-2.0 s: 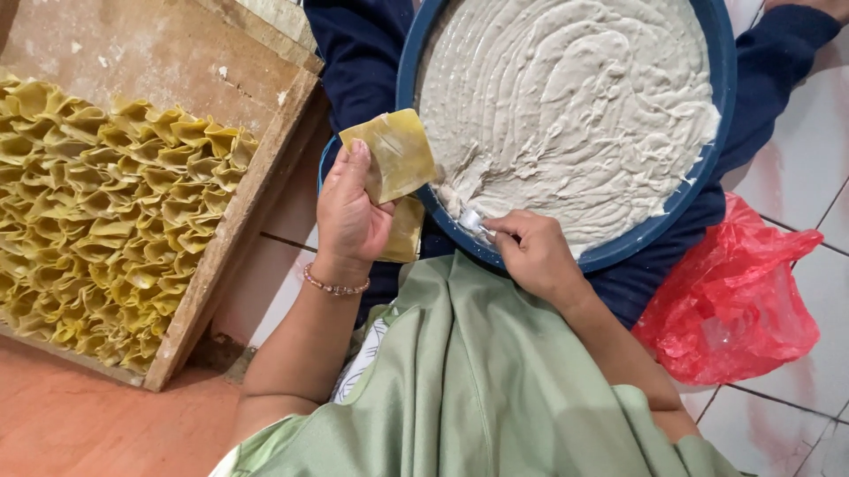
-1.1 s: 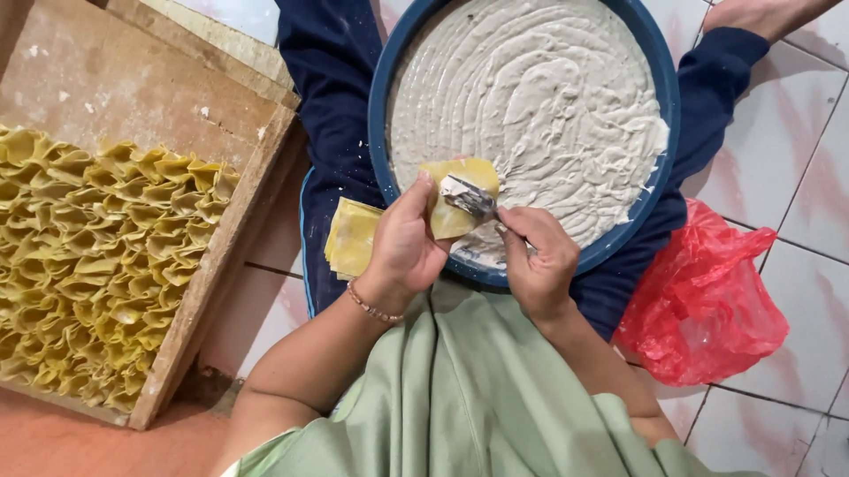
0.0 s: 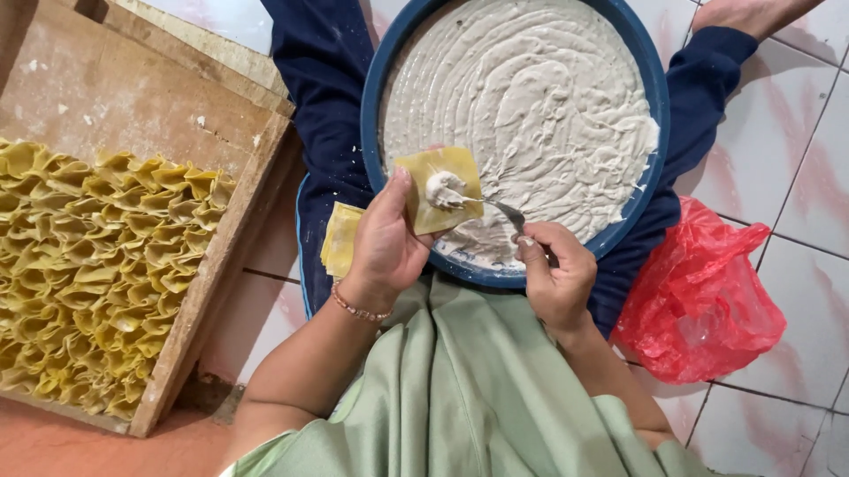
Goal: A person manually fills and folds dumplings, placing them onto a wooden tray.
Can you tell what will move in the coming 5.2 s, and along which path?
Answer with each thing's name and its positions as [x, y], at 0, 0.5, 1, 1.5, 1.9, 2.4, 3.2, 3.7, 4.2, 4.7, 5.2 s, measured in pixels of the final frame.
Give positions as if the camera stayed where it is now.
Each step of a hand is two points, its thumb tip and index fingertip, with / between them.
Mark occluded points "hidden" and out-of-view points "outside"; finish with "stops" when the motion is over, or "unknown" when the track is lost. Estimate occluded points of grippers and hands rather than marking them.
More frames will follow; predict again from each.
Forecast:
metal fork: [515, 220] [504, 228] [529, 233] [538, 269] [533, 266] [541, 250] [571, 254] [559, 272] [549, 273] [541, 277] [531, 274]
yellow dumpling wrapper: [440, 189] [451, 201] [445, 194] [485, 235] [486, 255] [487, 255] [497, 248] [500, 254] [495, 255] [492, 252] [489, 251]
left hand: [404, 165]/[432, 152] [419, 177]/[446, 159] [408, 171]/[437, 161] [464, 203]/[508, 211] [485, 225]/[502, 266] [494, 217]/[481, 281] [488, 237]/[514, 215] [496, 246]/[506, 227] [500, 246]/[502, 229] [493, 245]/[496, 225] [487, 247]/[491, 227]
right hand: [527, 233]/[524, 229] [514, 237]/[511, 232] [526, 241]/[532, 238] [515, 248]/[514, 248] [507, 245]/[507, 246] [504, 252]/[514, 233] [513, 244]/[524, 241] [498, 253]/[514, 253] [494, 251]/[507, 251] [492, 250]/[502, 247] [507, 257]/[499, 238]

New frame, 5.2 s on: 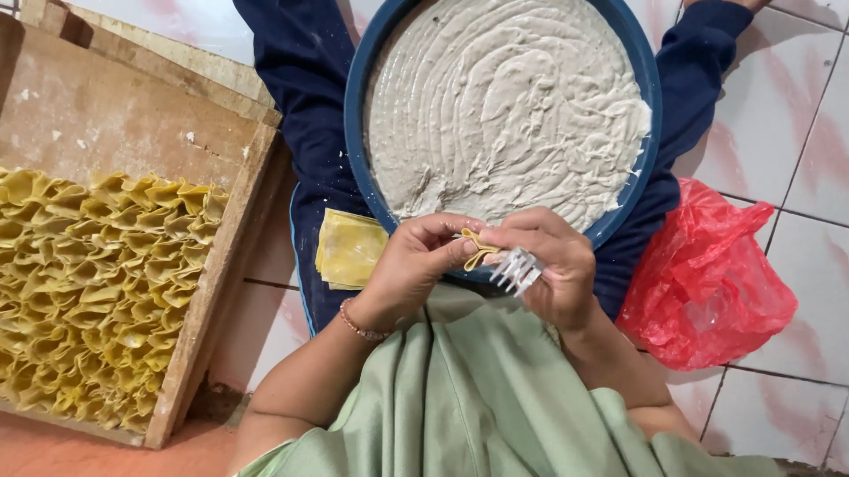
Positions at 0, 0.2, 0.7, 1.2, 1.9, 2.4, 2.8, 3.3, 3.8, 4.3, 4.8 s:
metal fork: [520, 269] [546, 229] [541, 215] [546, 210] [536, 228] [528, 229] [523, 224] [521, 228] [509, 217] [517, 223] [517, 237]
yellow dumpling wrapper: [479, 248] [479, 242] [488, 248] [487, 242] [482, 238] [485, 232] [498, 229] [496, 222] [492, 213] [482, 221] [485, 218]
left hand: [478, 244]/[482, 223] [473, 236]/[483, 217] [482, 249]/[488, 226] [479, 242]/[484, 222] [476, 236]/[478, 218] [477, 233]/[476, 212] [485, 238]/[492, 207] [493, 248]/[499, 220] [490, 239]/[492, 209] [473, 220]/[472, 200] [480, 226]/[476, 210]
right hand: [494, 253]/[487, 234] [509, 233]/[511, 221] [518, 218]/[513, 233] [499, 241]/[505, 215] [504, 240]/[504, 226] [486, 251]/[502, 219] [504, 235]/[507, 214] [511, 221]/[503, 217] [507, 208]/[497, 208] [492, 234]/[500, 205] [503, 221]/[496, 213]

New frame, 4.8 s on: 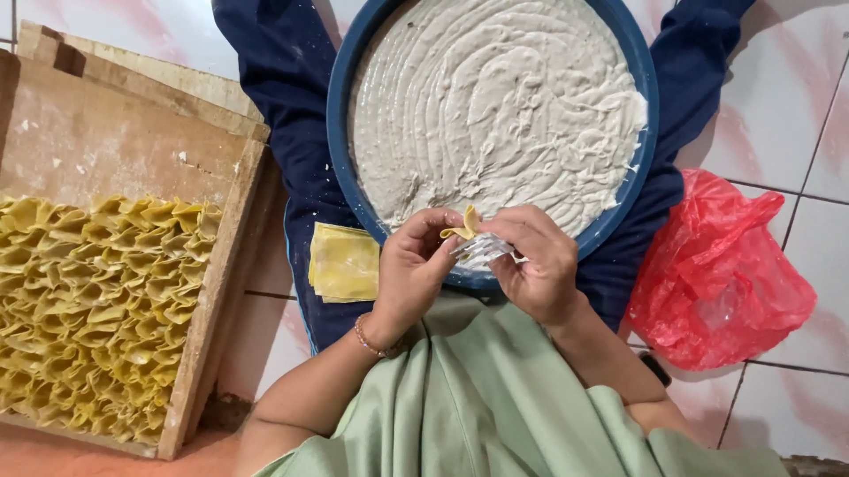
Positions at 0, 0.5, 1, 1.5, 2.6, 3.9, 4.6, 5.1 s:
metal fork: [496, 248] [512, 221] [515, 215] [517, 209] [504, 232] [499, 231] [498, 229] [495, 217]
yellow dumpling wrapper: [466, 228] [471, 228] [478, 230] [479, 236] [128, 193] hidden hidden hidden
left hand: [463, 235]/[459, 219] [468, 236]/[456, 228] [473, 237]/[462, 228] [484, 242]/[503, 258] [125, 186]/[129, 185] [90, 215]/[99, 215] [78, 198]/[85, 200] [307, 243]/[306, 234]
right hand: [481, 231]/[474, 223] [490, 238]/[485, 218] [487, 238]/[488, 216] [493, 231]/[488, 211] [493, 242]/[485, 223] [488, 242]/[482, 224] [487, 242]/[480, 226] [492, 232]/[478, 217]

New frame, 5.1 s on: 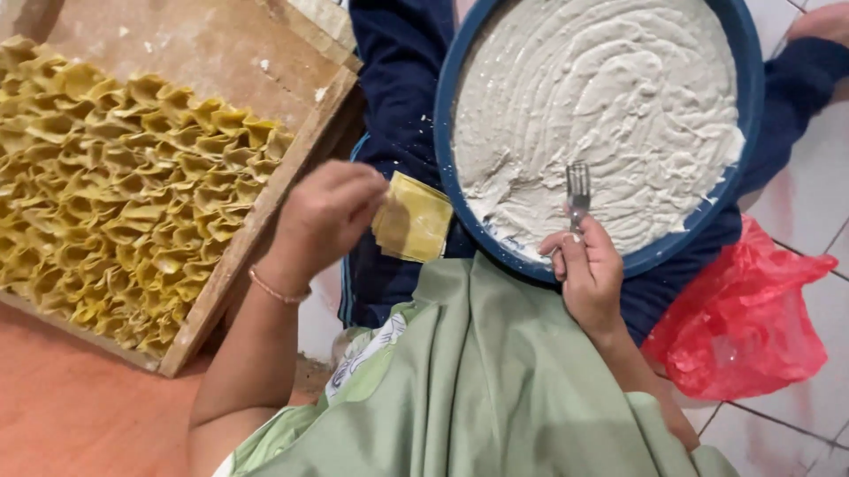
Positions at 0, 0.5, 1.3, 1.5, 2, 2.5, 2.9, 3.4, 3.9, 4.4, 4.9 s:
metal fork: [577, 219] [537, 224] [526, 236] [517, 240] [514, 238] [507, 235] [516, 221] [510, 219] [534, 214] [536, 224] [542, 228]
yellow dumpling wrapper: [415, 217] [415, 217] [407, 200] [411, 200] [412, 196] [406, 189] [406, 181] [422, 177] [498, 196] stops
left hand: [389, 197]/[392, 188] [424, 246]/[420, 247] [384, 189]/[387, 193] [378, 190]/[383, 187] [382, 186]/[388, 179] [377, 178]/[386, 167] [386, 169]/[396, 151] [399, 165]/[412, 138] [473, 168]/[499, 158] stops
right hand: [570, 233]/[557, 214] [553, 237]/[545, 223] [541, 250]/[535, 243] [533, 250]/[522, 243] [534, 248]/[518, 235] [522, 244]/[508, 235] [533, 236]/[521, 225] [525, 234]/[518, 224] [552, 232]/[550, 221] [550, 237]/[552, 228] [559, 238]/[559, 233]

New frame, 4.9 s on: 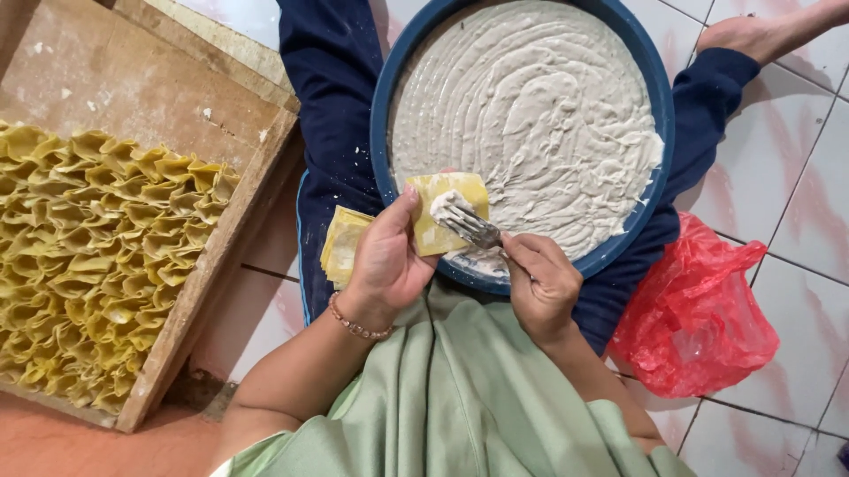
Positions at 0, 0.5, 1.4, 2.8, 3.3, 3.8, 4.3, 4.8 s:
metal fork: [487, 236] [535, 233] [541, 260] [527, 263] [531, 248] [546, 225] [537, 226] [541, 215]
yellow dumpling wrapper: [447, 212] [438, 197] [485, 267] [491, 243] [487, 236] [482, 230] [483, 236] [490, 236]
left hand: [415, 190]/[440, 177] [402, 173]/[435, 159] [490, 222]/[526, 242] [493, 237]/[498, 218] [488, 231]/[493, 216] [475, 223]/[485, 210] [476, 227]/[486, 214] [484, 234]/[485, 216]
right hand: [504, 243]/[503, 239] [544, 246]/[536, 246] [502, 263]/[518, 238] [490, 245]/[498, 233] [486, 236]/[496, 232] [510, 225]/[511, 209] [510, 235]/[509, 229] [513, 224]/[507, 221]

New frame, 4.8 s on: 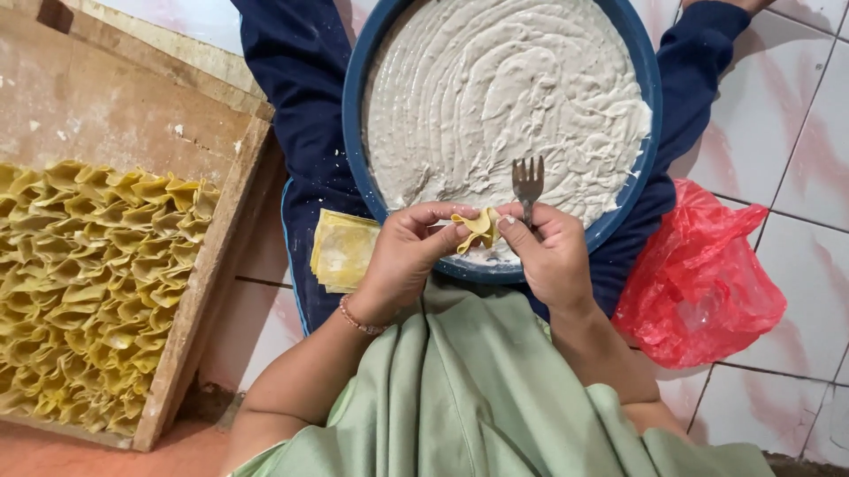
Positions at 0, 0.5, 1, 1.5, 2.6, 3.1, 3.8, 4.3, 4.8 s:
metal fork: [528, 201] [516, 211] [521, 221] [522, 211] [507, 219] [504, 217] [515, 194] stops
yellow dumpling wrapper: [478, 228] [482, 215] [487, 219] [486, 210] [468, 217] [469, 218] [481, 218] [486, 222] [475, 222]
left hand: [470, 227]/[471, 208] [470, 227]/[472, 199] [486, 245]/[490, 211] [487, 247]/[492, 211] [464, 212]/[462, 198] [461, 215]/[459, 204] [476, 222]/[469, 196] [485, 232]/[508, 239] [466, 233]/[481, 225]
right hand: [499, 213]/[493, 211] [481, 235]/[493, 207] [498, 212]/[495, 212] [495, 211]/[494, 218] [483, 217]/[484, 209] [486, 210]/[485, 211] [488, 215]/[489, 203] [497, 216]/[496, 217] [494, 218]/[485, 226]

